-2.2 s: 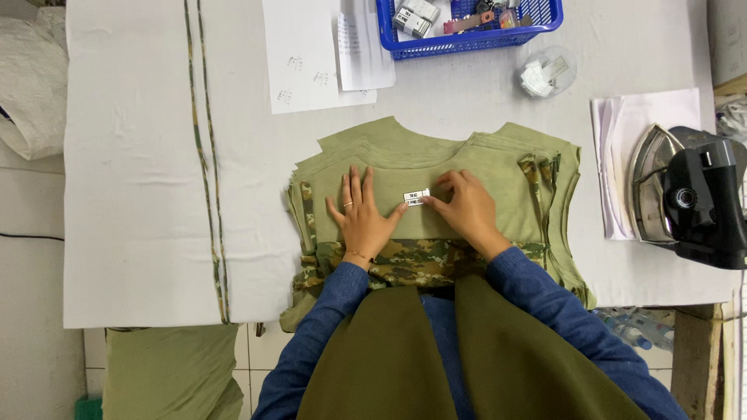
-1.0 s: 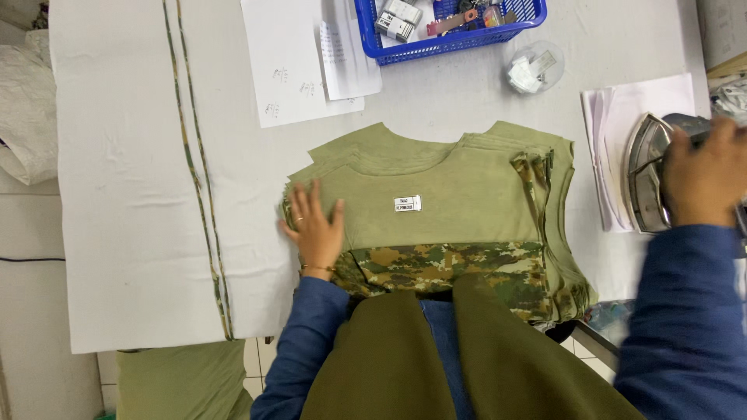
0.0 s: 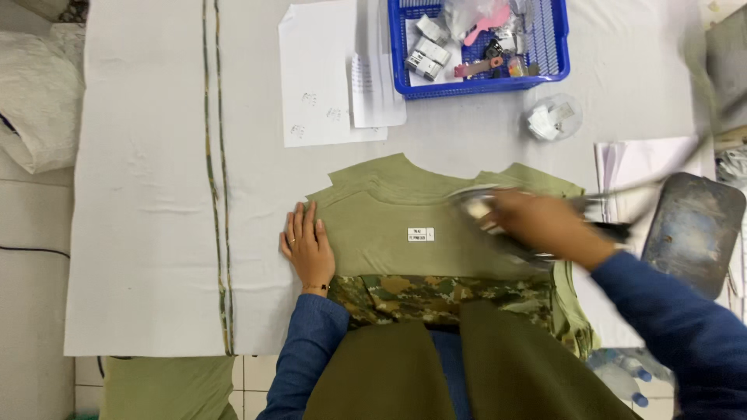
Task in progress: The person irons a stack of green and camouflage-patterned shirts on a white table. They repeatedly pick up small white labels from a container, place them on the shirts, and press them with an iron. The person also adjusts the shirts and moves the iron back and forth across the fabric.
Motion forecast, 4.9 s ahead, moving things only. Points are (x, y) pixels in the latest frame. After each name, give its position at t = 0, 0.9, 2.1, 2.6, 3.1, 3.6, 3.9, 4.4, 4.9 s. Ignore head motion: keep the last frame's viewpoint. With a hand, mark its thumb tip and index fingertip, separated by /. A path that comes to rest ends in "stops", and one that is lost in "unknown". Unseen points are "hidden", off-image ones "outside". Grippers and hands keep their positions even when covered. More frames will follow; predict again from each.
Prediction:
black steam iron: (528, 224) (686, 244) (686, 244) (686, 244) (686, 244) (686, 244) (686, 244) (685, 236) (514, 230)
green and camouflage shirt panel: (430, 295) (436, 300) (432, 242) stops
left hand: (318, 222)/(313, 204) (437, 308)/(431, 295) (390, 235)/(381, 205) (387, 230)/(377, 199) (422, 250)/(414, 252) (411, 241)/(376, 209) (410, 242)/(374, 208) (349, 220)/(326, 194) (317, 218)/(311, 197)
right hand: (482, 223)/(488, 200) (451, 284)/(454, 293) (524, 164)/(527, 157) (546, 124)/(547, 119) (435, 246)/(434, 239) (434, 243)/(457, 229) (432, 242)/(455, 230) (674, 199)/(726, 202) (468, 242)/(476, 228)

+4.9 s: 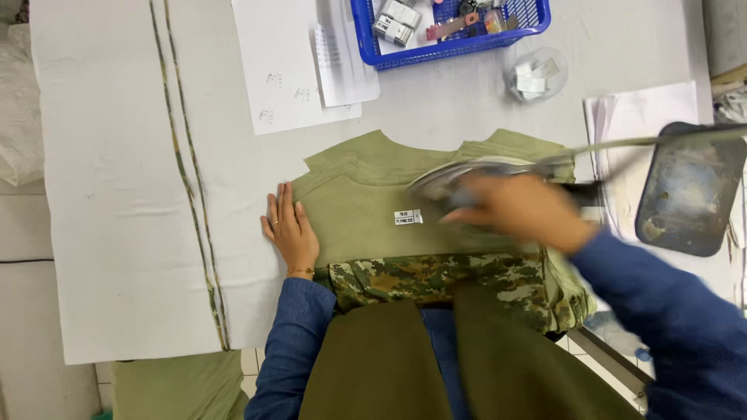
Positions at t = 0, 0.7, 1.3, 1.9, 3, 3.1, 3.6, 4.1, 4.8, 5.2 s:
black steam iron: (496, 203) (657, 195) (671, 214) stops
small white printed label: hidden hidden hidden hidden hidden hidden hidden (550, 63) (439, 208) (404, 232)
green and camouflage shirt panel: (430, 276) (430, 276) (423, 288) (415, 222) stops
left hand: (297, 206)/(290, 185) (412, 305)/(406, 280) (409, 282)/(404, 277) (310, 209)/(316, 213) (330, 199)/(310, 189) (377, 227)/(371, 214) (355, 257)/(334, 283) (373, 266)/(368, 253) (420, 230)/(413, 209) (409, 238)/(402, 232)
right hand: (450, 219)/(460, 204) (634, 156)/(669, 162) (436, 262)/(440, 265) (509, 191)/(510, 179) (535, 87)/(541, 82) (522, 94)/(530, 79) (534, 82)/(535, 80) (564, 60)/(563, 51) (447, 217)/(447, 212) (414, 228)/(412, 220)

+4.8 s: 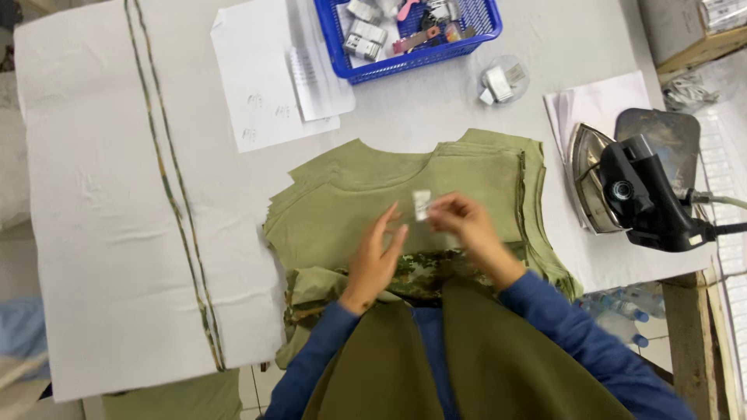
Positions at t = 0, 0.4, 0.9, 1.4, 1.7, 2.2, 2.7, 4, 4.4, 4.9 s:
black steam iron: (635, 190) (635, 190) (635, 190) (635, 190) (635, 190) (635, 190) (560, 177) (645, 178) stops
small white printed label: (423, 205) (391, 232) (390, 217) (390, 214) (390, 215) (391, 215) (391, 215) (391, 215) hidden hidden
green and camouflage shirt panel: (425, 273) (425, 273) (425, 273) (425, 273) (425, 273) (425, 273) (425, 273) (393, 268) (408, 215) (407, 219)
left hand: (404, 224)/(396, 206) (396, 237)/(389, 233) (378, 220)/(333, 195) (377, 223)/(333, 194) (378, 225)/(332, 195) (357, 217)/(322, 194) (292, 218)/(283, 201) (360, 244)/(365, 229) (319, 235)/(304, 225) (304, 207)/(303, 202)
right hand: (430, 212)/(430, 208) (400, 227)/(397, 220) (403, 217)/(421, 202) (402, 215)/(420, 200) (404, 215)/(421, 200) (471, 182)/(486, 169) (526, 162)/(549, 147) (397, 289)/(386, 244) (501, 176)/(501, 158) (507, 162)/(511, 151)

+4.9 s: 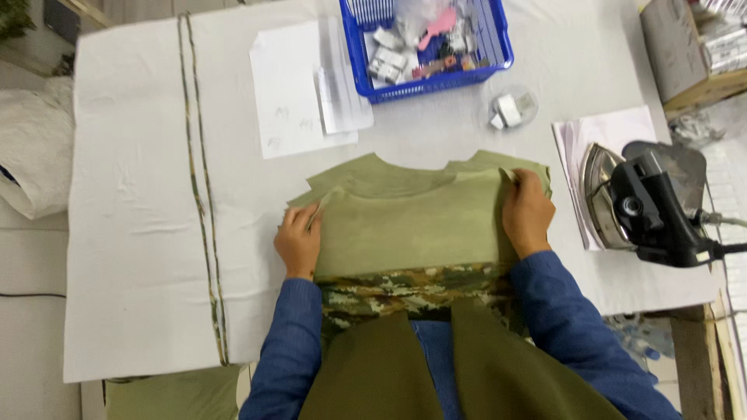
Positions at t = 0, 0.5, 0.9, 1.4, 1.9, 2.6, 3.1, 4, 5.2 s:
small white printed label: hidden hidden hidden (518, 100) (526, 104) (403, 222) (395, 225) stops
left hand: (318, 212)/(318, 207) (383, 242)/(377, 215) (373, 225)/(361, 200) (482, 284)/(489, 280) (460, 269)/(471, 263) (376, 231)/(349, 211) (389, 232)/(348, 198) (327, 219)/(297, 202) (302, 229)/(288, 217)
right hand: (513, 182)/(517, 172) (480, 170)/(482, 154) (514, 120)/(517, 115) (520, 104)/(529, 97) (526, 102)/(526, 88) (407, 230)/(412, 218) (405, 229)/(420, 215) (618, 166)/(647, 144) (612, 151)/(637, 152)

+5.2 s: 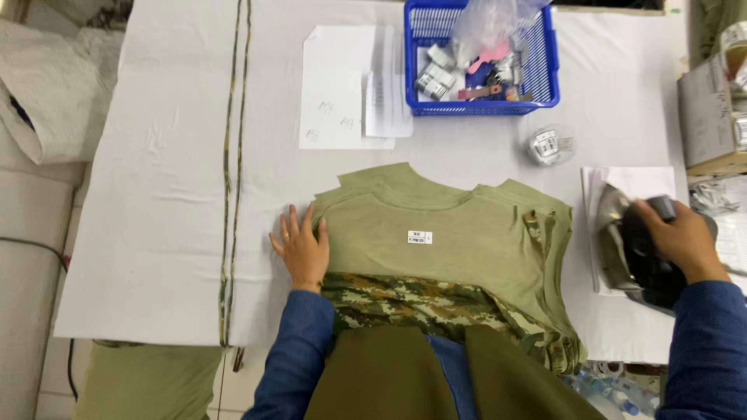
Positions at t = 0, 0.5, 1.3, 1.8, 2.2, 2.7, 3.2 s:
black steam iron: (651, 247) (668, 257) stops
green and camouflage shirt panel: (423, 302) (426, 310) (429, 257) (436, 247) stops
left hand: (324, 222)/(311, 208) (416, 301)/(419, 292) (334, 214)/(328, 209) (392, 232)/(386, 217) (381, 226)/(363, 198) (416, 240)/(404, 222) (409, 243)/(374, 202)
right hand: (634, 202)/(656, 208) (433, 319)/(435, 298) (518, 222)/(515, 212) (484, 232)/(490, 222) (544, 149)/(548, 141) (439, 243)/(439, 234) (435, 239)/(451, 228)

